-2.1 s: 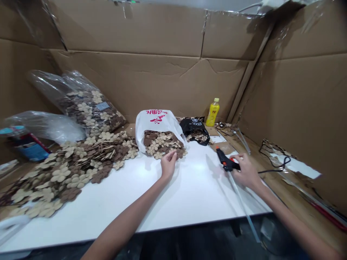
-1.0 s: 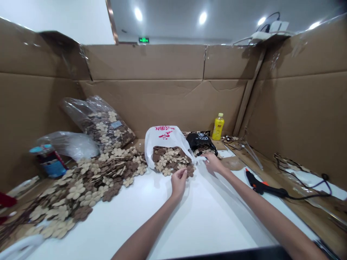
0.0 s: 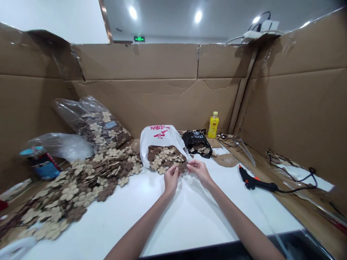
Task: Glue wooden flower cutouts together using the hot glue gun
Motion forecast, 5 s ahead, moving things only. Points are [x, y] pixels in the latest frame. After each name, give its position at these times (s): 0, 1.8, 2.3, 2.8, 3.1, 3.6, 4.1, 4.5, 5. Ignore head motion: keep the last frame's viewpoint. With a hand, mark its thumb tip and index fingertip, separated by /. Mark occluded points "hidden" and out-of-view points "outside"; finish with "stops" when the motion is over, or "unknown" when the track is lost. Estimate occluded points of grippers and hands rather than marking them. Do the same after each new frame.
black and orange hot glue gun: [252, 181] [252, 181] [252, 181] [252, 181] [252, 181] [252, 181] [248, 179] [206, 173] [204, 176]
brown wooden flower cutout: hidden hidden hidden [158, 161] [187, 165] [186, 168] stops
right hand: [187, 166]/[189, 165] [127, 159]/[128, 155] [156, 171]/[156, 168] [162, 165]/[161, 165] [188, 164]/[190, 161] [239, 178]/[232, 171] [258, 183]/[250, 173] [210, 179]/[209, 180] [208, 182]/[210, 183]

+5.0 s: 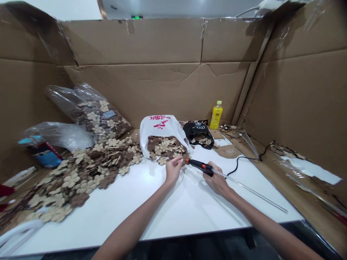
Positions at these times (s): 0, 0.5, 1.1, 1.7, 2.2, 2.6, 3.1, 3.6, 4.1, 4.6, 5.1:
black and orange hot glue gun: [203, 167] [203, 167] [205, 168] [251, 171] stops
small wooden flower cutout: hidden hidden hidden hidden hidden [193, 144] [188, 153] [185, 157] [186, 157] [184, 158] hidden
right hand: [207, 173]/[209, 174] [207, 174]/[209, 174] [209, 175]/[208, 174] [264, 178]/[257, 169] unknown

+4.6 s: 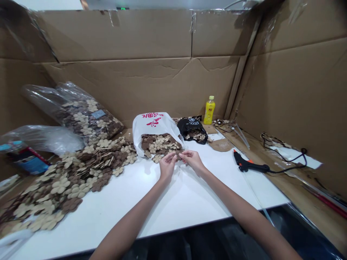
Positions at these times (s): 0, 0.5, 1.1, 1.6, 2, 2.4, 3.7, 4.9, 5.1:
black and orange hot glue gun: [243, 164] [243, 164] [243, 164] [243, 164] [243, 164] [243, 164] [243, 164] [204, 160] [200, 162]
brown wooden flower cutout: [178, 155] [179, 156] [162, 152] hidden hidden hidden hidden hidden hidden
brown wooden flower cutout: hidden hidden hidden hidden [165, 158] [166, 155] [181, 157] stops
left hand: [178, 156]/[176, 153] [179, 157]/[178, 153] [185, 166]/[187, 164] unknown
right hand: [180, 154]/[181, 156] [178, 156]/[179, 157] [163, 151]/[167, 153] [117, 148]/[120, 146] [166, 161]/[163, 159] [168, 160]/[162, 156] [188, 160]/[186, 156] [206, 164]/[206, 166] [201, 167]/[203, 169]

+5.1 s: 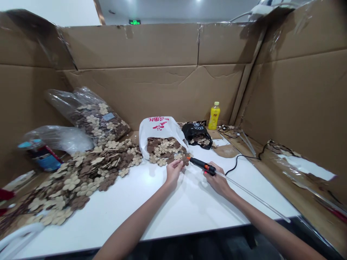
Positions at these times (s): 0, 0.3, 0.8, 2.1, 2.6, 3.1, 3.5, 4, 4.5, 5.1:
black and orange hot glue gun: [204, 166] [204, 168] [203, 168] [256, 173] stops
small wooden flower cutout: hidden hidden hidden hidden hidden hidden [213, 136] [202, 152] [189, 154] [186, 158]
right hand: [206, 172]/[208, 174] [206, 173]/[208, 175] [205, 173]/[208, 175] [270, 178]/[264, 171] [218, 146]/[213, 145] [213, 144]/[211, 141] [213, 138]/[213, 138] [205, 155]/[204, 153] [190, 156]/[192, 153] [188, 160]/[190, 159]

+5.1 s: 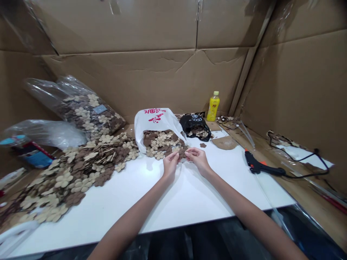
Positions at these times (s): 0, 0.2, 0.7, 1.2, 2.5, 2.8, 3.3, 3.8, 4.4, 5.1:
black and orange hot glue gun: [254, 165] [254, 165] [254, 165] [254, 165] [254, 165] [254, 165] [254, 165] [254, 165] [254, 165] [219, 159]
brown wooden flower cutout: hidden hidden hidden hidden hidden [182, 150] [183, 150] [180, 157] [185, 161] [184, 157]
left hand: [180, 154]/[180, 152] [180, 154]/[181, 153] [184, 155]/[181, 152] [184, 155]/[182, 153] [184, 162]/[186, 163] [185, 161]/[188, 164] [187, 166]/[191, 169] [179, 152]/[182, 155] [186, 157]/[184, 153] [183, 154]/[182, 155]
right hand: [185, 153]/[187, 153] [185, 153]/[187, 153] [185, 153]/[187, 154] [184, 154]/[182, 155] [122, 142]/[120, 139] [199, 145]/[196, 143] [182, 153]/[182, 147] [189, 153]/[184, 153] [278, 169]/[260, 153] [217, 164]/[217, 163]

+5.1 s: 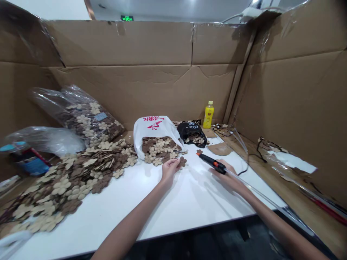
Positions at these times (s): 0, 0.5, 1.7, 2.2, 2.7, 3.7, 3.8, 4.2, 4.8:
black and orange hot glue gun: [215, 164] [200, 165] [217, 165] [252, 169] stops
small dark brown flower cutout: [199, 152] [199, 152] [199, 152] [199, 152] [199, 152] [181, 156] stops
right hand: [213, 169]/[213, 168] [199, 170]/[199, 171] [220, 173]/[217, 169] [258, 173]/[256, 166] [211, 153]/[211, 154] [182, 159]/[181, 154] [182, 160]/[181, 153] [180, 160]/[181, 153] [181, 159]/[183, 155]

